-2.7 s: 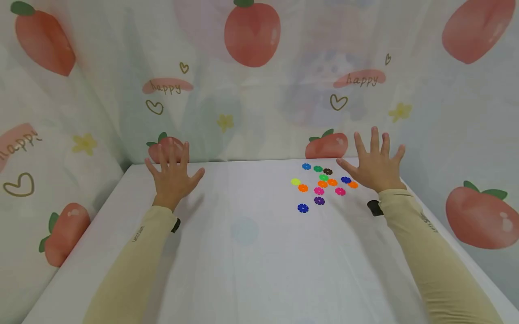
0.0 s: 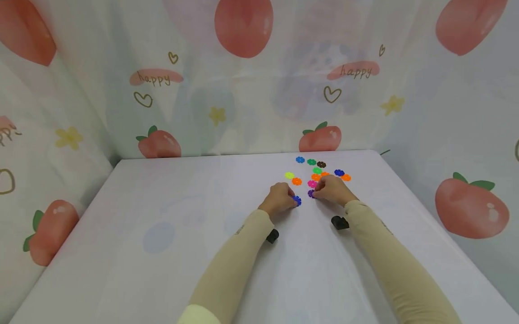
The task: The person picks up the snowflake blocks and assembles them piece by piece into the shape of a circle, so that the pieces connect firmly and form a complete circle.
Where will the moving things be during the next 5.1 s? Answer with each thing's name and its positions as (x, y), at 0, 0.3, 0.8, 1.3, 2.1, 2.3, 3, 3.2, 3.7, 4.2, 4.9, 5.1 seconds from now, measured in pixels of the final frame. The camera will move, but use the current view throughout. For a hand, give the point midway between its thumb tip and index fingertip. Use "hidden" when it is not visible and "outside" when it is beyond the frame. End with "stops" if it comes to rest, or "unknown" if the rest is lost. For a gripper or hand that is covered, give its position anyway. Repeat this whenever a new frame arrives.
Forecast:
dark blue snowflake block: (297, 201) (284, 191) (245, 180) (243, 181) (252, 188) (254, 190) (256, 193) (258, 193) (260, 192) (261, 190) (248, 190) (247, 190)
purple snowflake block: (312, 193) (314, 192) (311, 184) (298, 182) (282, 186) (277, 189) (268, 191) (266, 192) (266, 191) (265, 189) (254, 188) (253, 188)
left hand: (304, 201) (291, 192) (254, 180) (251, 181) (260, 189) (261, 191) (263, 195) (264, 195) (266, 194) (267, 192) (256, 192) (255, 192)
right hand: (323, 193) (325, 192) (321, 181) (307, 178) (293, 182) (288, 184) (280, 187) (277, 187) (276, 186) (276, 184) (293, 169) (299, 166)

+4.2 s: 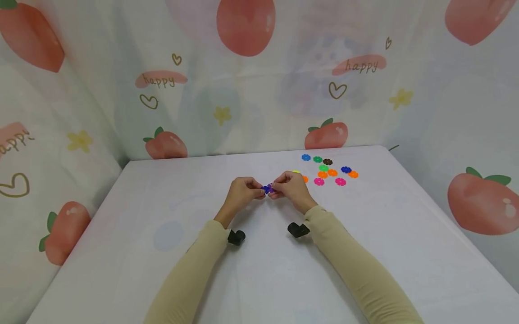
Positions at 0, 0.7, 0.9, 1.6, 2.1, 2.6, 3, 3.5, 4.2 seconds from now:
dark blue snowflake block: (266, 189) (253, 189) (253, 189) stops
purple snowflake block: (271, 188) (260, 187) (259, 187) stops
pink snowflake block: (319, 181) (319, 181) (319, 181) (319, 181) (318, 181) (319, 180) (316, 177) (304, 177) (287, 181)
left hand: (273, 191) (261, 191) (260, 190) stops
right hand: (282, 183) (298, 167) (305, 164) (321, 173) (327, 181) (327, 179) (324, 178) (311, 178) (295, 182)

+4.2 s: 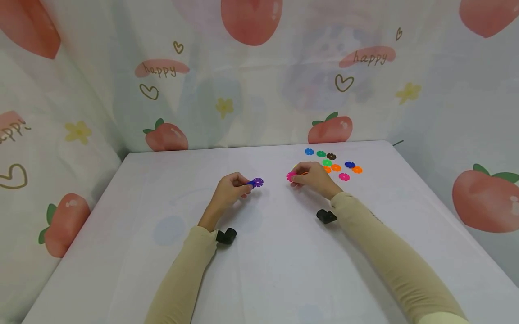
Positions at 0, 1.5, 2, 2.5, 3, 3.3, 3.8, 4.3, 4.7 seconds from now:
dark blue snowflake block: (252, 184) (253, 183) (254, 184) (254, 184) (251, 187) (250, 192) (246, 195) stops
purple snowflake block: (259, 182) (259, 183) (260, 183) (260, 184) (258, 183) (256, 187) (252, 190) stops
pink snowflake block: (291, 176) (271, 184) (268, 184) (267, 184) (264, 183) (262, 186) (259, 187) stops
right hand: (299, 177) (279, 186) (278, 186) (277, 187) (273, 185) (273, 188) (271, 186) (292, 170) (314, 165)

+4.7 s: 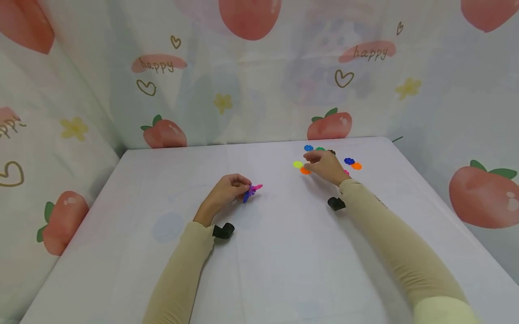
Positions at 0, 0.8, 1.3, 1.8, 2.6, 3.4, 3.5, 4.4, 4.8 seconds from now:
orange snowflake block: (336, 164) (336, 164) (336, 164) (335, 164) (338, 167) (314, 168) (310, 170) (280, 176) (272, 180)
right hand: (313, 162) (354, 172) (351, 173) (343, 164) (345, 168) (322, 166) (318, 167) (290, 173) (282, 175)

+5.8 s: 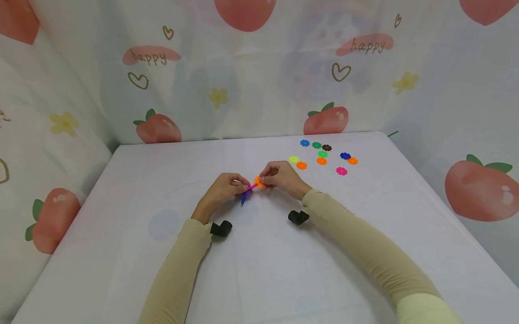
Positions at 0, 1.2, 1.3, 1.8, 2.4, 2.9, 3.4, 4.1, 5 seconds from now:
dark blue snowflake block: (243, 200) (240, 204) (240, 205) (241, 206) (241, 208) stops
purple snowflake block: (247, 193) (240, 195) (239, 195) (240, 197) (240, 200) stops
pink snowflake block: (252, 187) (244, 189) (244, 189) (244, 191) stops
orange snowflake block: (259, 183) (250, 182) (250, 183) (250, 184) stops
yellow snowflake block: (294, 159) (294, 159) (294, 159) (294, 159) (294, 159) (291, 160) (280, 168) (265, 178) (255, 184)
right hand: (269, 179) (283, 158) (289, 157) (303, 157) (304, 159) (304, 159) (291, 166) (276, 177) (265, 185)

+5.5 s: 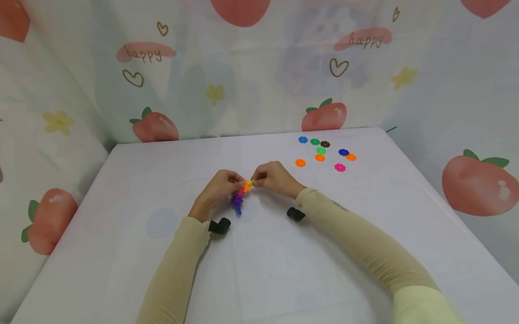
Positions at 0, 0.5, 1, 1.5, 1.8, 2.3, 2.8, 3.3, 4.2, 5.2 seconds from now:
dark blue snowflake block: (238, 210) (242, 210) (242, 210) (243, 211) (242, 213) (242, 214) (251, 211) (251, 212) (251, 212) (248, 214)
pink snowflake block: (340, 167) (340, 167) (340, 167) (340, 167) (340, 167) (339, 166) (337, 168) (316, 169) (271, 172) (252, 178)
right hand: (262, 183) (265, 179) (292, 165) (320, 160) (336, 161) (349, 168) (346, 167) (324, 166) (280, 169) (261, 175)

